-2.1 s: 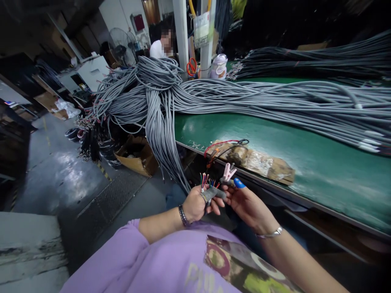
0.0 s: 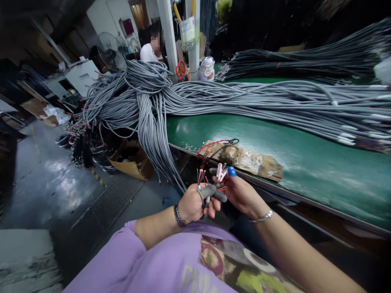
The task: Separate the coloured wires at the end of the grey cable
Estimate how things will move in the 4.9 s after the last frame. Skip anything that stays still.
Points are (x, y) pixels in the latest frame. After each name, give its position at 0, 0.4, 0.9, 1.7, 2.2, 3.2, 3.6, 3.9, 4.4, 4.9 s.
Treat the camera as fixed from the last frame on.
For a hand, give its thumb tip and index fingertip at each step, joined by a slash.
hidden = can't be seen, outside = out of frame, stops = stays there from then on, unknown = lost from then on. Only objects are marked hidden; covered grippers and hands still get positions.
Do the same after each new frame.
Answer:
grey cable end with coloured wires: (202, 184) (206, 183) (204, 185) (204, 192) (214, 199) (208, 191) (206, 193) (207, 192) (206, 192) (204, 190)
left hand: (217, 185)/(222, 199) (223, 183)/(228, 199) (218, 189)/(222, 203) (215, 192)/(218, 200) (227, 210)/(221, 211) (217, 194)/(212, 200) (219, 200)/(211, 207) (218, 198)/(212, 205) (216, 196)/(211, 204) (213, 194)/(210, 201)
right hand: (229, 167)/(217, 178) (228, 161)/(212, 174) (237, 163)/(220, 173) (231, 193)/(228, 191) (217, 198)/(218, 201) (217, 192)/(217, 194) (209, 192)/(212, 195) (212, 191)/(216, 196) stops

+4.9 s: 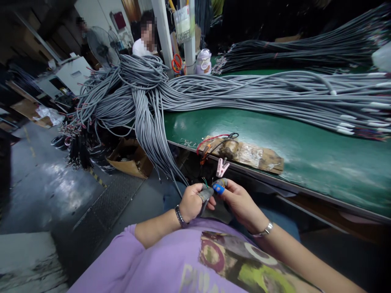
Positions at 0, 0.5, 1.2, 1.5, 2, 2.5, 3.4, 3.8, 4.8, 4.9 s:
grey cable end with coloured wires: (205, 186) (205, 182) (212, 187) (212, 187) (210, 185) (211, 186) (219, 187) (219, 186) stops
left hand: (214, 189)/(212, 197) (215, 184)/(211, 192) (225, 196)/(216, 202) (224, 195)/(216, 202) (220, 189)/(214, 197) (222, 192)/(215, 199) (225, 186)/(218, 192) (223, 185)/(217, 190) stops
right hand: (214, 185)/(217, 189) (216, 183)/(220, 189) (216, 187)/(218, 182) (217, 185)/(220, 181) (217, 187)/(217, 189) (216, 185)/(219, 189) (230, 162)/(223, 173) (226, 157)/(214, 166) (224, 160)/(217, 170) (223, 160)/(217, 169)

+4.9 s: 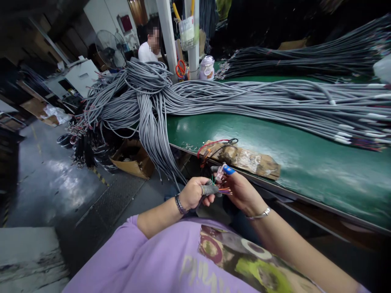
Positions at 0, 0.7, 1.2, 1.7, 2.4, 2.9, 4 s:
right hand: (223, 165)/(216, 173) (223, 163)/(217, 172) (225, 166)/(217, 172) (228, 163)/(222, 173) (231, 162)/(219, 173) (224, 165)/(217, 172) (225, 165)/(218, 170)

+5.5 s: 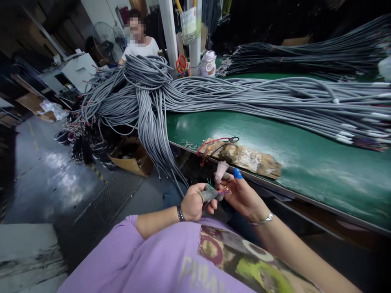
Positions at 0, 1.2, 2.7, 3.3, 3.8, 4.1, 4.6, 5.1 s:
left hand: (219, 190)/(215, 196) (218, 185)/(217, 191) (217, 187)/(216, 194) (216, 190)/(215, 196) (222, 199)/(215, 204) (224, 202)/(216, 210) (215, 190)/(214, 200) (218, 183)/(215, 193)
right hand: (233, 169)/(223, 178) (223, 163)/(217, 169) (223, 165)/(217, 169) (231, 167)/(219, 175) (218, 191)/(217, 192) (215, 194)/(217, 197) (227, 182)/(223, 192) (224, 166)/(221, 177)

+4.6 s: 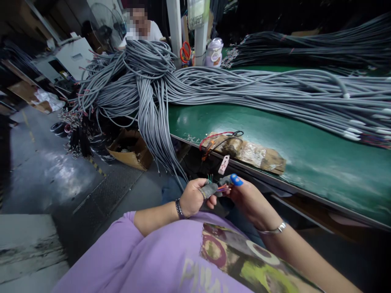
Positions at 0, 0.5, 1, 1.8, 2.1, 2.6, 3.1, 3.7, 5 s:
grey cable end with coloured wires: (214, 186) (217, 180) (218, 181) (215, 178) (214, 177) (217, 178) (214, 182) (214, 185) (209, 184)
left hand: (218, 184)/(216, 194) (222, 177)/(217, 187) (223, 177)/(218, 187) (221, 179)/(215, 188) (221, 177)/(215, 186) (224, 177)/(218, 186) (224, 186)/(215, 193) (224, 189)/(218, 195) (223, 188)/(216, 201)
right hand: (231, 176)/(225, 186) (228, 160)/(224, 171) (231, 154)/(218, 162) (229, 159)/(222, 168) (230, 158)/(220, 167) (229, 157)/(221, 165) (224, 177)/(220, 183) (227, 179)/(220, 180) (212, 180)/(213, 184)

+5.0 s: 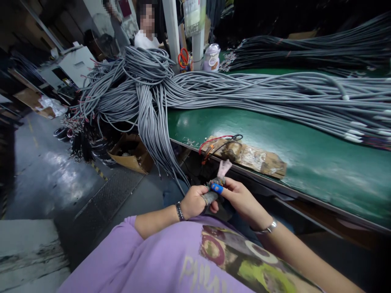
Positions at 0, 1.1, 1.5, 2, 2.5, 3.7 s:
grey cable end with coloured wires: (209, 189) (209, 189) (208, 186) (209, 186) (208, 186) (214, 181)
left hand: (224, 194)/(217, 206) (220, 192)/(216, 207) (217, 189)/(213, 204) (218, 188)/(214, 203) (217, 190)/(213, 200) (221, 182)/(220, 193)
right hand: (212, 186)/(213, 189) (213, 185)/(214, 189) (214, 186)/(216, 190) (214, 185)/(218, 190) (212, 184)/(214, 188) (226, 165)/(221, 176)

